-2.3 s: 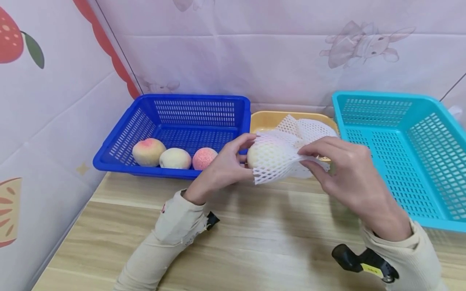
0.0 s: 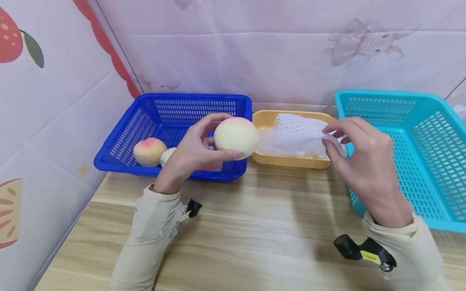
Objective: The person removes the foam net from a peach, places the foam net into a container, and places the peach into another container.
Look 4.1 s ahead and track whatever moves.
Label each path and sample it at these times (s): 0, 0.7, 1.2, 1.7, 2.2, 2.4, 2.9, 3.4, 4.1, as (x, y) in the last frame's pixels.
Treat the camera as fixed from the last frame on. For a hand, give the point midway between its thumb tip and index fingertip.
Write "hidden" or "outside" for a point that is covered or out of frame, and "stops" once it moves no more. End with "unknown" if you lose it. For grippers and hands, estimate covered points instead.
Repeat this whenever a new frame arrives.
pale yellow peach with pink blush: (236, 137) (243, 145) (243, 145) (243, 145) (243, 144) (242, 144) (229, 135) (206, 124) (206, 129)
white foam net: (300, 137) (289, 134) (284, 132) (284, 136) stops
right hand: (321, 137) (305, 129) (280, 134) (274, 143) (280, 136) (281, 135) (263, 143) (244, 153) (245, 154)

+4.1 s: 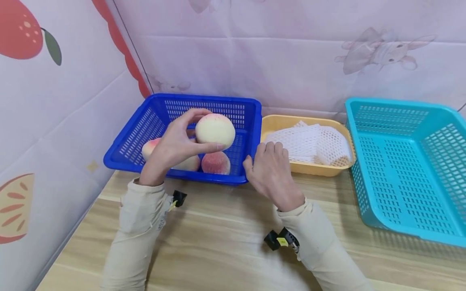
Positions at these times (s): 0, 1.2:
pale yellow peach with pink blush: (215, 132) (195, 115)
left hand: (213, 129) (197, 115)

